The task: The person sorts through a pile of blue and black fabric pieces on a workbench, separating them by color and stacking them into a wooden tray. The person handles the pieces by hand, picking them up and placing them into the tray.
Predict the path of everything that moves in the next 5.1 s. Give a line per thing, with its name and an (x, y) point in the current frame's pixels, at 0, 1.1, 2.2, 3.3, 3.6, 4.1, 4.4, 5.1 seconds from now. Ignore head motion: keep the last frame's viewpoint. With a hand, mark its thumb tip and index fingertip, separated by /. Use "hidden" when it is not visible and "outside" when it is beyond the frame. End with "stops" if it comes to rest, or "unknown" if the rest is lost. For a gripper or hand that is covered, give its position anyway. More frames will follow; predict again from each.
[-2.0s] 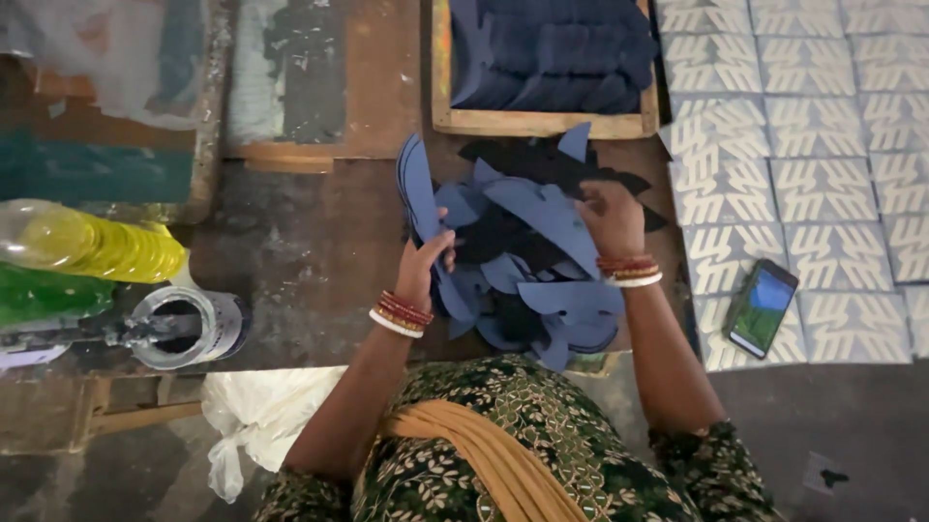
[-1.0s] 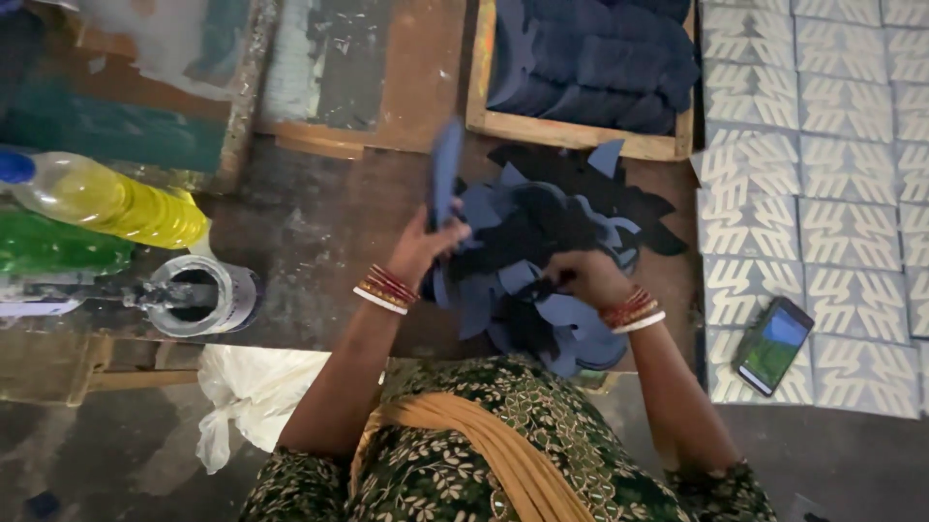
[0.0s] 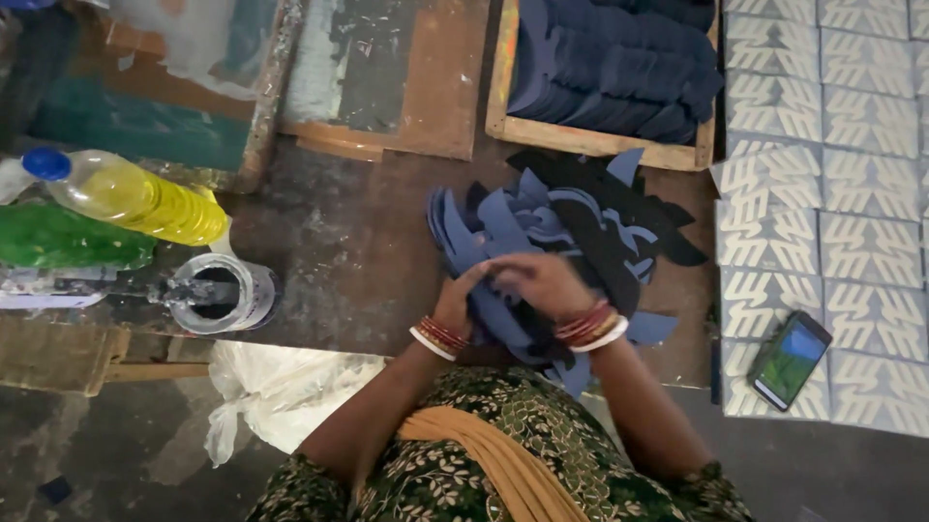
stack of blue fabric pieces: (467, 261) (498, 264) (522, 262) (520, 263) (517, 266) (521, 284) (507, 264) (491, 266)
left hand: (484, 264)/(487, 248) (527, 283)/(518, 268) (530, 259)/(543, 263) (523, 276)/(540, 260) (523, 278)/(537, 267) (517, 269)/(543, 273) (512, 282)/(523, 258) (495, 279)/(507, 255)
right hand: (506, 272)/(496, 257) (594, 251)/(604, 251) (596, 261)/(604, 234) (634, 252)/(646, 229) (564, 269)/(566, 252) (575, 294)/(553, 294) (599, 338)/(603, 304) (540, 345)/(573, 296)

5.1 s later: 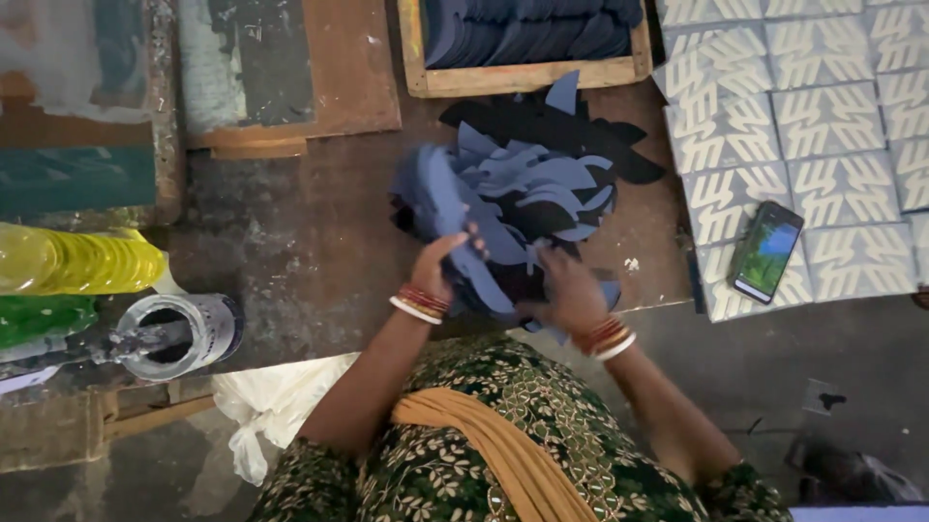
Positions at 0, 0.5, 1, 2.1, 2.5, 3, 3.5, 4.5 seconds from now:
stack of blue fabric pieces: (454, 228) (375, 217) (355, 224) (438, 213) (445, 234) (442, 233) (430, 242) (473, 223)
pile of loose blue and black fabric pieces: (530, 210) (530, 201) (529, 176) (537, 176) stops
left hand: (461, 239)/(470, 212) (390, 229)/(390, 198) (370, 234)/(367, 203) (471, 241)/(460, 212) (443, 235)/(458, 216) (423, 228)/(447, 220) (418, 231)/(444, 223) (460, 224)/(488, 217)
right hand: (521, 296)/(546, 240) (558, 257)/(554, 212) (575, 163)/(573, 144) (532, 201)/(529, 198) (560, 179)/(554, 158) (489, 236)/(461, 235) (495, 194)/(482, 186) (605, 218)/(623, 210)

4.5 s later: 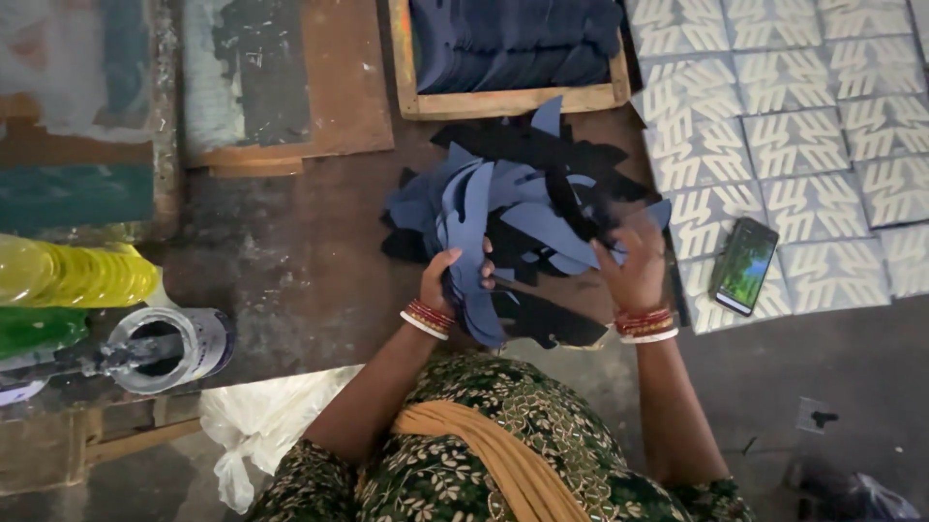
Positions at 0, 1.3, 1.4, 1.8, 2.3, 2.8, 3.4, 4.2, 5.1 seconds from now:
stack of blue fabric pieces: (467, 249) (443, 246) (446, 243) (451, 246) (495, 258) (447, 252) (396, 272) (420, 252) (408, 267)
left hand: (454, 251)/(482, 243) (431, 245)/(456, 231) (431, 248)/(461, 233) (438, 245)/(465, 233) (474, 248)/(496, 248) (453, 255)/(464, 252) (407, 273)/(422, 277) (419, 247)/(440, 255) (406, 262)/(428, 267)
right hand: (596, 243)/(613, 236) (559, 256)/(569, 222) (565, 255)/(573, 221) (562, 243)/(566, 220) (545, 265)/(512, 272) (562, 229)/(571, 223) (491, 248)/(497, 223) (549, 314)/(563, 292) (554, 311)/(548, 287)

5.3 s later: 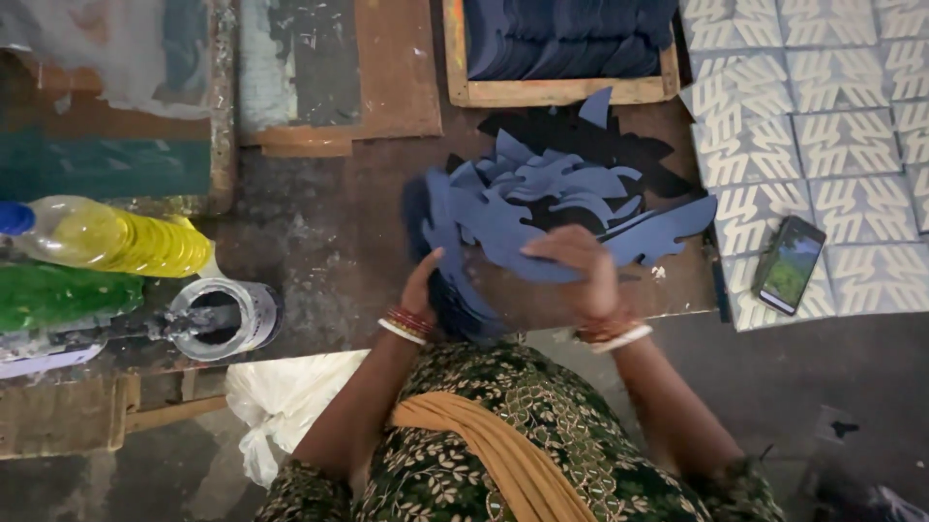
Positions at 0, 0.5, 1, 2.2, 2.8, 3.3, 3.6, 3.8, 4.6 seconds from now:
stack of blue fabric pieces: (443, 257) (409, 259) (414, 256) (442, 238) (423, 245) (407, 246) (409, 249) (433, 239) (412, 239)
small bunch of blue fabric cutouts: (659, 232) (659, 232) (659, 232) (659, 232) (659, 232) (659, 232) (659, 232) (659, 232) (632, 229)
left hand: (435, 250)/(455, 249) (394, 244)/(420, 245) (403, 248)/(429, 249) (446, 256)/(459, 245) (402, 236)/(443, 238) (402, 246)/(424, 241) (415, 252)/(427, 243) (447, 249)/(452, 233) (410, 235)/(426, 228)
right hand: (528, 275)/(528, 249) (511, 237)/(510, 202) (532, 231)/(523, 224) (470, 287)/(459, 254) (503, 197)/(495, 175) (473, 247)/(476, 219) (512, 234)/(510, 209) (471, 268)/(470, 239) (645, 240)/(653, 204)

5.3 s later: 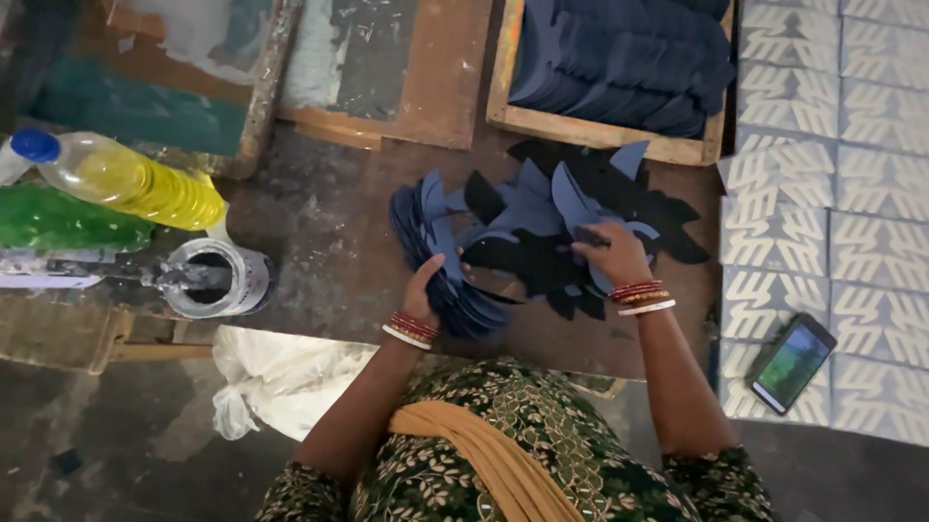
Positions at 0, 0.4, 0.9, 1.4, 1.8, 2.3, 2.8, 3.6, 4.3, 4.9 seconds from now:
stack of blue fabric pieces: (437, 258) (442, 250) (467, 247) (458, 256) (476, 250) (485, 254) (469, 262) (457, 260) (463, 262) (456, 268)
left hand: (439, 258)/(457, 253) (447, 252)/(461, 247) (477, 263)/(481, 242) (452, 254)/(475, 249) (486, 261)/(499, 255) (483, 265)/(499, 259) (471, 266)/(489, 257) (457, 263)/(473, 256) (458, 263)/(478, 261) (466, 264)/(479, 249)
right hand: (579, 244)/(586, 226) (576, 256)/(580, 243) (494, 268)/(489, 249) (592, 238)/(592, 215) (509, 274)/(500, 270) (517, 289)/(520, 283) (573, 240)/(592, 208) (537, 249)/(544, 225) (548, 240)/(545, 226) (494, 249)/(470, 236)

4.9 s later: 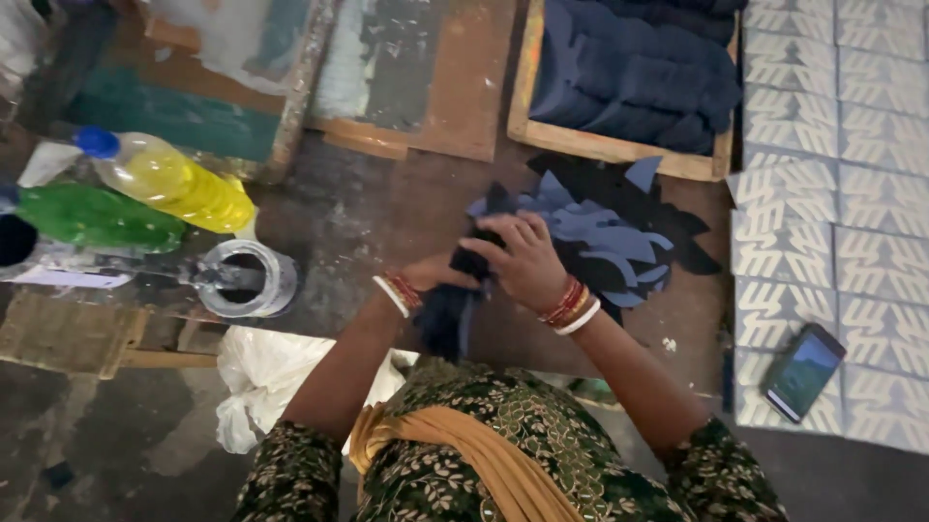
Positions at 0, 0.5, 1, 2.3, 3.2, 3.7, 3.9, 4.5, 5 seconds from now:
stack of blue fabric pieces: (459, 283) (452, 265) (446, 268) (448, 286) (457, 279) (464, 242) (613, 146) (709, 65) (710, 68)
left hand: (468, 280)/(481, 265) (440, 313)/(419, 240) (399, 300)/(374, 251) (402, 312)/(415, 271) (418, 291)/(429, 254) (427, 280)/(425, 236) (406, 273)/(383, 242) (416, 285)/(394, 258) (421, 280)/(411, 260)
right hand: (497, 263)/(475, 250) (479, 271)/(472, 236) (516, 279)/(524, 225) (495, 294)/(481, 262) (477, 304)/(485, 244) (491, 268)/(494, 233) (607, 154)/(642, 129) (687, 88)/(727, 64) (618, 220)/(618, 217)

